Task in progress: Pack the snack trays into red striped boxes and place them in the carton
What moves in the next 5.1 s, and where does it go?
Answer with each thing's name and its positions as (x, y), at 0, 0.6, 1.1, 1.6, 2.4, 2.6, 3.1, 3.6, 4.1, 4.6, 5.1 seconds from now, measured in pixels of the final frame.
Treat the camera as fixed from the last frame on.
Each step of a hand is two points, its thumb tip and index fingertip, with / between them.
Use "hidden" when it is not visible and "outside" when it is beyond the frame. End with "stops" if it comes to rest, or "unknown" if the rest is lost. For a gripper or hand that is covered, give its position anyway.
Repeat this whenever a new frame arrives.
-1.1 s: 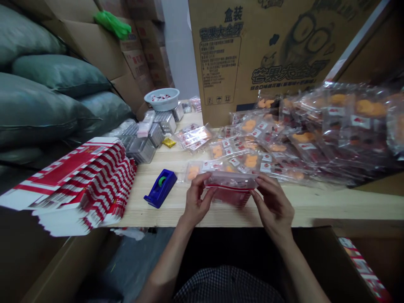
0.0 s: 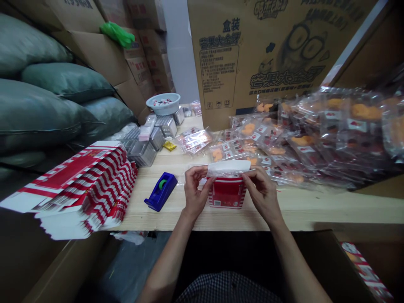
red striped snack box: (228, 187) (228, 188) (228, 188) (228, 190) (227, 195) (231, 209) (230, 257) (232, 255) (231, 256) stops
left hand: (213, 180)/(206, 170) (210, 179)/(214, 176) (211, 180)/(213, 176) (214, 178)/(208, 164) (214, 181)/(222, 175) (218, 187)/(224, 181) (219, 228)/(223, 227) (226, 227)/(231, 220) (236, 228)/(237, 224) (232, 222)/(238, 217) (236, 229)/(244, 223)
right hand: (246, 177)/(243, 181) (252, 182)/(256, 174) (249, 182)/(247, 178) (246, 179)/(250, 167) (244, 181)/(240, 177) (246, 185)/(242, 181) (241, 229)/(239, 228) (243, 225)/(239, 224) (241, 225)/(240, 221) (242, 235)/(237, 225) (241, 228)/(246, 230)

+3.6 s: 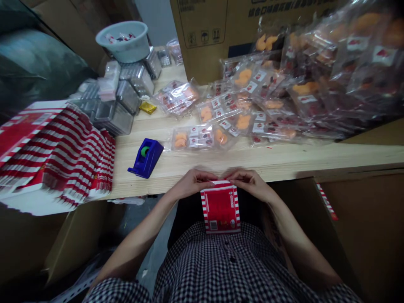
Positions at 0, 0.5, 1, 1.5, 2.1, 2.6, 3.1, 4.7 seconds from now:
left hand: (215, 185)/(220, 179) (225, 185)/(226, 181) (220, 181)/(227, 175) (224, 186)/(233, 180) (226, 183)/(227, 183) (224, 181)/(223, 183) (214, 185)/(221, 182) (205, 188)/(206, 186)
right hand: (232, 181)/(228, 181) (230, 182)/(229, 178) (230, 190)/(226, 183) (229, 185)/(234, 186) (232, 184)/(233, 184) (231, 184)/(233, 182) (235, 185)/(229, 181) (211, 186)/(208, 187)

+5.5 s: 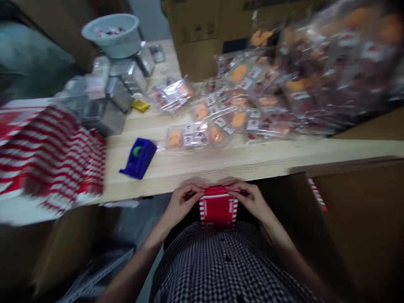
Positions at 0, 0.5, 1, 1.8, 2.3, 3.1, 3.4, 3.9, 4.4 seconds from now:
red striped snack box: (218, 208) (219, 208) (213, 211) (207, 209) (208, 214) (202, 198) (198, 197) (208, 202) (213, 190)
right hand: (228, 192)/(225, 191) (228, 193)/(221, 188) (218, 193)/(213, 188) (217, 193)/(214, 186) (215, 195)/(212, 190) (217, 209)/(205, 205) (214, 209)/(199, 202) (222, 205)/(210, 197) (235, 255)/(213, 258)

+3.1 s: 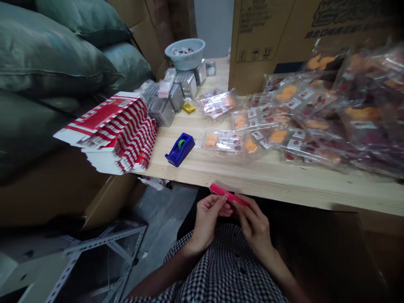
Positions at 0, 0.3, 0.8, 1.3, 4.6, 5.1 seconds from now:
red striped snack box: (228, 198) (225, 196) (232, 203) (242, 192) outside hidden
left hand: (226, 196)/(227, 201) (227, 197)/(228, 203) (229, 198)/(218, 209) (227, 205)/(233, 195) (226, 185)/(224, 182) (106, 126)/(103, 130)
right hand: (241, 212)/(232, 203) (239, 210)/(227, 199) (249, 208)/(240, 197) (258, 256)/(240, 244) unknown

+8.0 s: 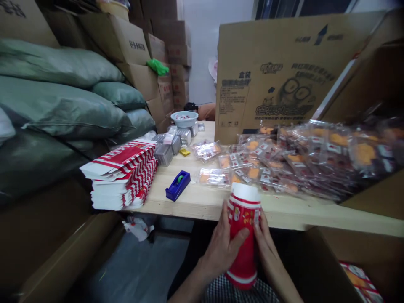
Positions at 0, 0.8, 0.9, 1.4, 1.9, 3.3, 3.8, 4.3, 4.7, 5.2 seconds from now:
red striped snack box: (243, 236) (235, 253) (236, 250) (250, 251) (242, 269) (238, 245) (232, 243) (235, 207) (240, 183) (241, 202)
left hand: (242, 230)/(225, 200) (230, 230)/(227, 213) (229, 227)/(228, 211) (236, 223)/(239, 208) (232, 233)/(234, 218) (226, 236)/(218, 208) (221, 217)/(215, 199) (219, 194)/(215, 183) (224, 180)/(224, 172) (222, 196)/(222, 190)
right hand: (256, 223)/(258, 206) (251, 235)/(255, 204) (250, 233)/(255, 203) (256, 227)/(260, 218) (252, 232)/(255, 221) (258, 242)/(258, 216) (250, 245)/(251, 218) (250, 200)/(251, 183) (256, 188)/(255, 178) (254, 205)/(252, 194)

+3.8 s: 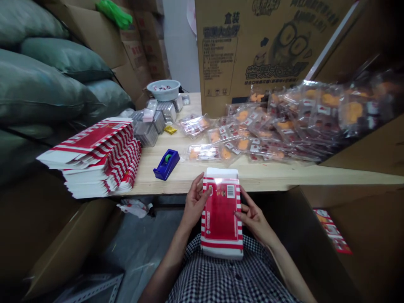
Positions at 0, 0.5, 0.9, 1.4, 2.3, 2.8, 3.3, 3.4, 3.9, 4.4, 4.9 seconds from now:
red striped snack box: (222, 213) (223, 185) (227, 161) (228, 185) (226, 202) (226, 202) (225, 204) (225, 204) (227, 201) (227, 204) (227, 205)
left hand: (211, 191)/(204, 175) (208, 169)/(203, 159) (212, 155)/(212, 146) (211, 171)/(211, 165) (211, 180)/(209, 179) (210, 180)/(213, 177) (214, 183)/(214, 185) (215, 184)/(217, 183) (217, 178)/(222, 176) (218, 180)/(222, 180) (220, 181)/(225, 181)
right hand: (239, 212)/(240, 188) (239, 171)/(240, 156) (244, 160)/(244, 150) (243, 176)/(241, 166) (236, 181)/(237, 179) (236, 181)/(234, 178) (234, 183)/(233, 184) (234, 183)/(233, 185) (232, 176)/(231, 177) (236, 178)/(233, 178) (238, 181)/(235, 182)

